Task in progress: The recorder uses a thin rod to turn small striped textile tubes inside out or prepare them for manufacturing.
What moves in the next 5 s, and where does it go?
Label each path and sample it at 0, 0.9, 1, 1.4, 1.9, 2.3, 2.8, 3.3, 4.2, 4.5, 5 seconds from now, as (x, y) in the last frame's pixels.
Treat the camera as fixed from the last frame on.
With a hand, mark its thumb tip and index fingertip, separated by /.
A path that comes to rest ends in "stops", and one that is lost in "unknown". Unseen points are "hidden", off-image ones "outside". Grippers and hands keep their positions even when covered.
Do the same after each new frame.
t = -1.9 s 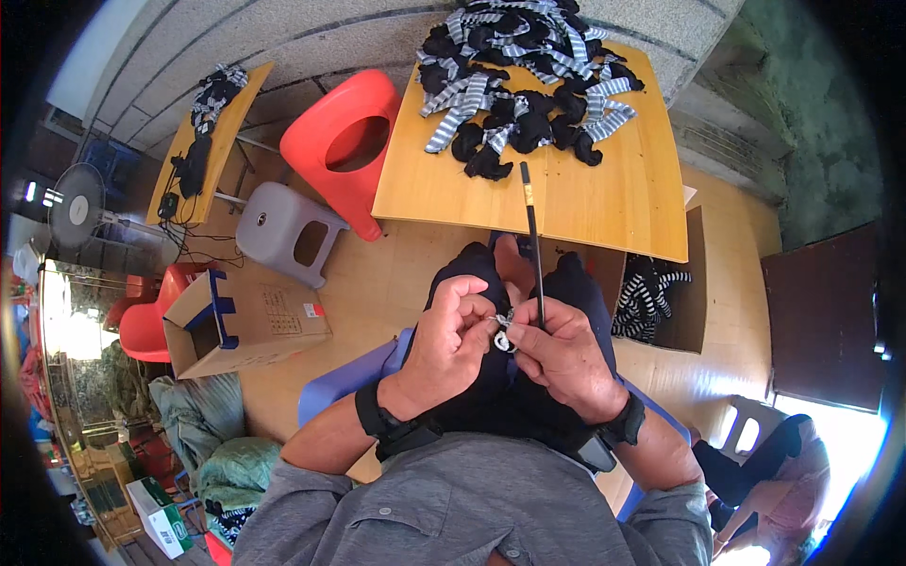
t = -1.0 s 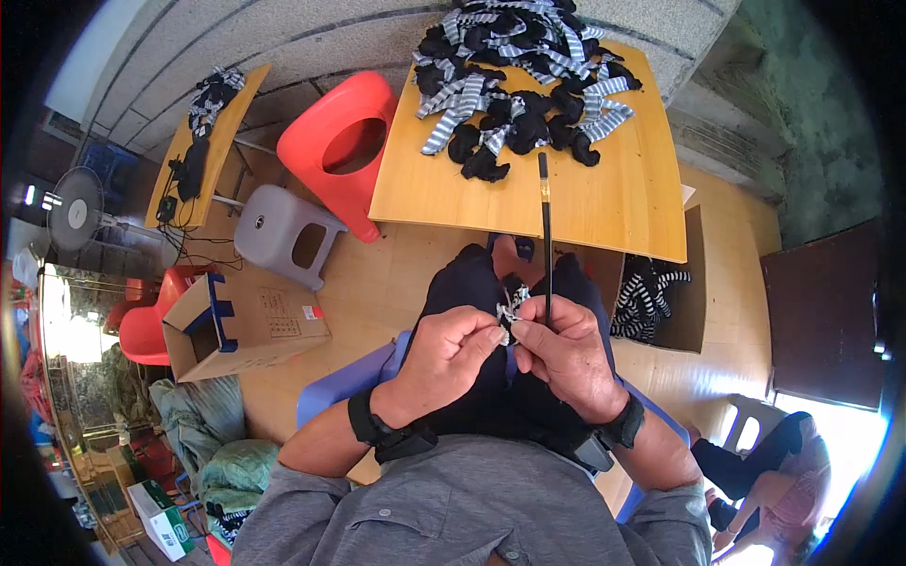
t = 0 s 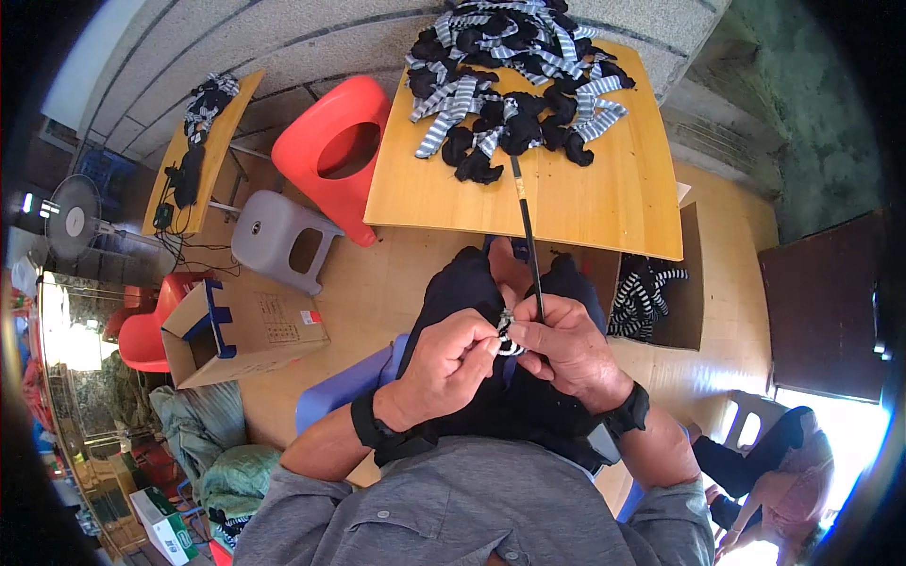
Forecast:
thin black rod with gold band: (529, 238) (487, 346) (494, 333) (547, 244) (533, 258) (509, 264) (533, 242) (530, 250) (527, 256) (518, 256) (476, 284)
striped fabric tube with black end: (507, 338) (497, 364) (497, 363) (506, 343) (501, 347) (482, 345) (481, 347) (485, 350) (503, 341) (501, 343) (485, 347)
left hand: (492, 341)/(492, 346) (480, 341)/(484, 354) (477, 327)/(482, 342) (493, 334)/(491, 307) (490, 334)/(490, 326) (474, 316)/(477, 322) (478, 313)/(484, 320) (485, 325)/(490, 330) (493, 334)/(493, 334) (493, 340)/(496, 325) (480, 327)/(480, 322)
right hand: (513, 330)/(515, 333) (513, 358)/(499, 340) (510, 363)/(505, 349) (515, 324)/(511, 330) (508, 325)/(503, 346) (498, 332)/(501, 355) (507, 333)/(505, 322) (499, 343)/(503, 329) (520, 326)/(527, 325) (515, 333)/(523, 332) (497, 349)/(499, 343)

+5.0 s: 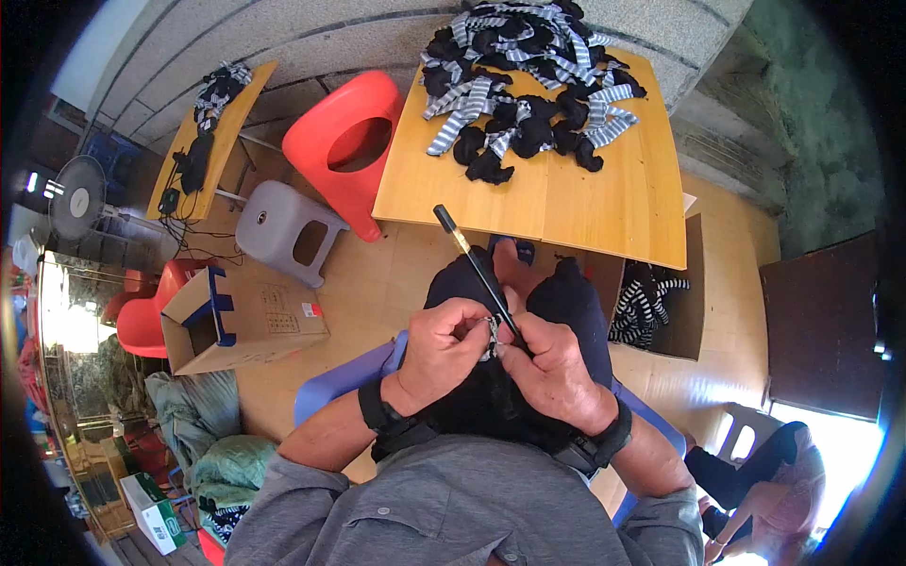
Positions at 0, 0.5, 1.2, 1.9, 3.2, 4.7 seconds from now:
thin black rod with gold band: (486, 282) (520, 260) (518, 261) (509, 269) (511, 262) (508, 272)
striped fabric tube with black end: (491, 344) (500, 351) (507, 335) (501, 353) (508, 331) (499, 335)
left hand: (487, 324)/(487, 320) (493, 326)/(496, 333) (502, 330)/(499, 326) (496, 325)/(499, 333) (504, 348)/(504, 352) (491, 325)/(500, 319)
right hand: (503, 347)/(506, 340) (506, 342)/(510, 331) (523, 326)/(527, 320) (506, 343)/(504, 325) (518, 322)/(519, 323) (511, 344)/(510, 334)

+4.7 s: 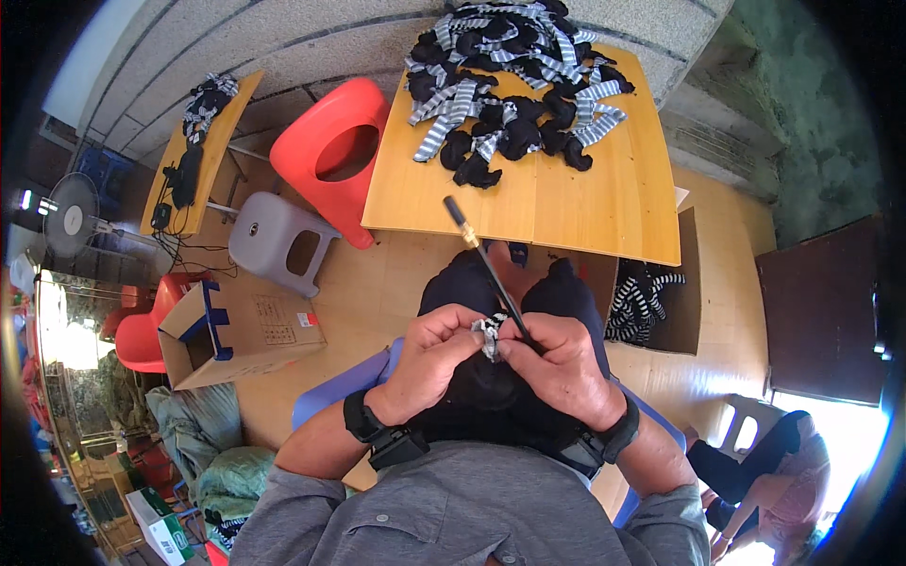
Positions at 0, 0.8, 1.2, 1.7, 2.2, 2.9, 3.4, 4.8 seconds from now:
thin black rod with gold band: (495, 279) (497, 272) (508, 266) (474, 304) (497, 271) (498, 275) (456, 307) (460, 285)
striped fabric tube with black end: (490, 342) (489, 344) (493, 338) (495, 349) (497, 350) (506, 359) (498, 372) (487, 342)
left hand: (481, 332)/(490, 327) (481, 333)/(483, 338) (483, 336)/(487, 338) (486, 339)/(496, 338) (491, 340)/(495, 343) (492, 347)/(494, 347) (488, 354)/(486, 352) (485, 346)/(491, 345)
right hand: (502, 352)/(501, 341) (503, 348)/(509, 349) (494, 347)/(514, 339) (505, 346)/(516, 347) (509, 341)/(506, 334) (498, 357)/(510, 339) (505, 373)/(495, 340) (502, 355)/(509, 348)

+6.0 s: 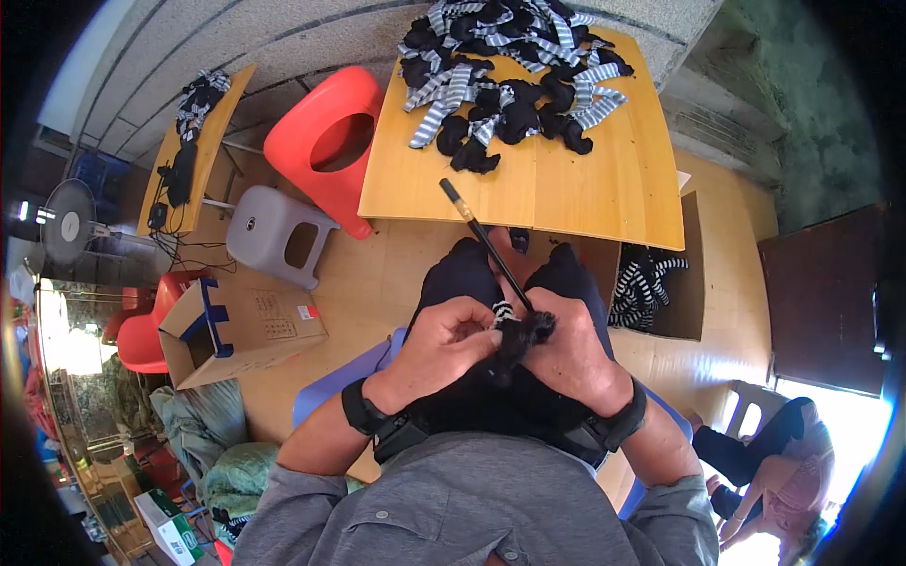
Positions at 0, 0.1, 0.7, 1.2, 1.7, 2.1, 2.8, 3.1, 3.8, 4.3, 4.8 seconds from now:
thin black rod with gold band: (494, 253) (483, 260) (470, 282) (490, 265) (485, 272) (450, 324) (487, 283) (491, 269) (474, 299) (521, 246) (516, 247)
striped fabric tube with black end: (510, 334) (507, 337) (487, 337) (493, 326) (489, 324) (495, 325) (489, 330) (493, 329) (495, 332) (498, 321) (492, 319)
left hand: (495, 335)/(494, 327) (493, 341)/(492, 332) (479, 332)/(478, 329) (489, 337)/(487, 329) (482, 332)/(482, 323) (484, 333)/(480, 326) (477, 323)/(479, 318) (479, 329)/(483, 328) (490, 339)/(496, 338) stops
right hand: (518, 333)/(521, 325) (517, 334)/(521, 326) (503, 347)/(506, 336) (511, 333)/(512, 322) (506, 332)/(510, 325) (505, 353)/(507, 346) (497, 347)/(508, 329) (503, 344)/(513, 319) (512, 343)/(519, 343) (520, 319)/(528, 312) (507, 326)/(513, 335)

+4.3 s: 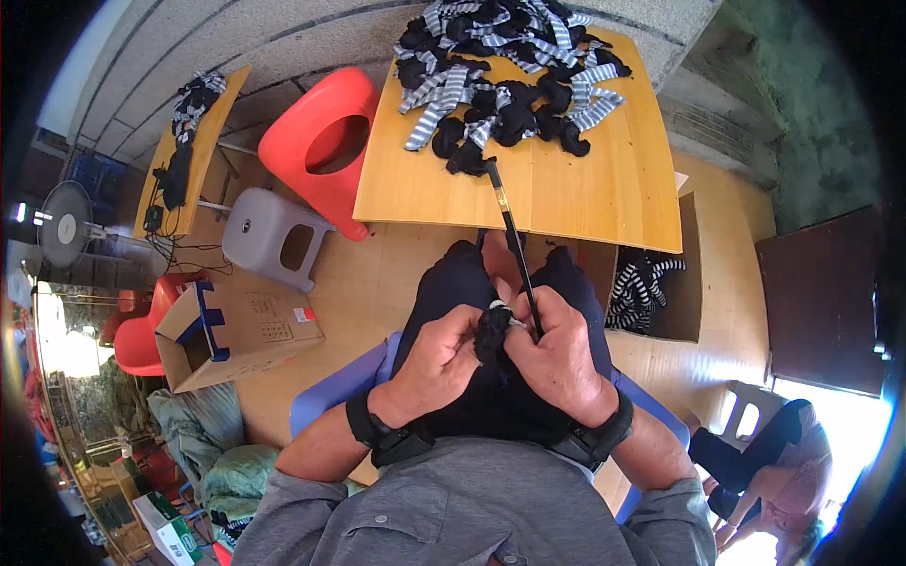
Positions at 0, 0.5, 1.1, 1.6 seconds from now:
right hand: (516, 325)/(524, 318) (503, 332)/(509, 342) (502, 325)/(507, 340) (494, 343)/(505, 336)

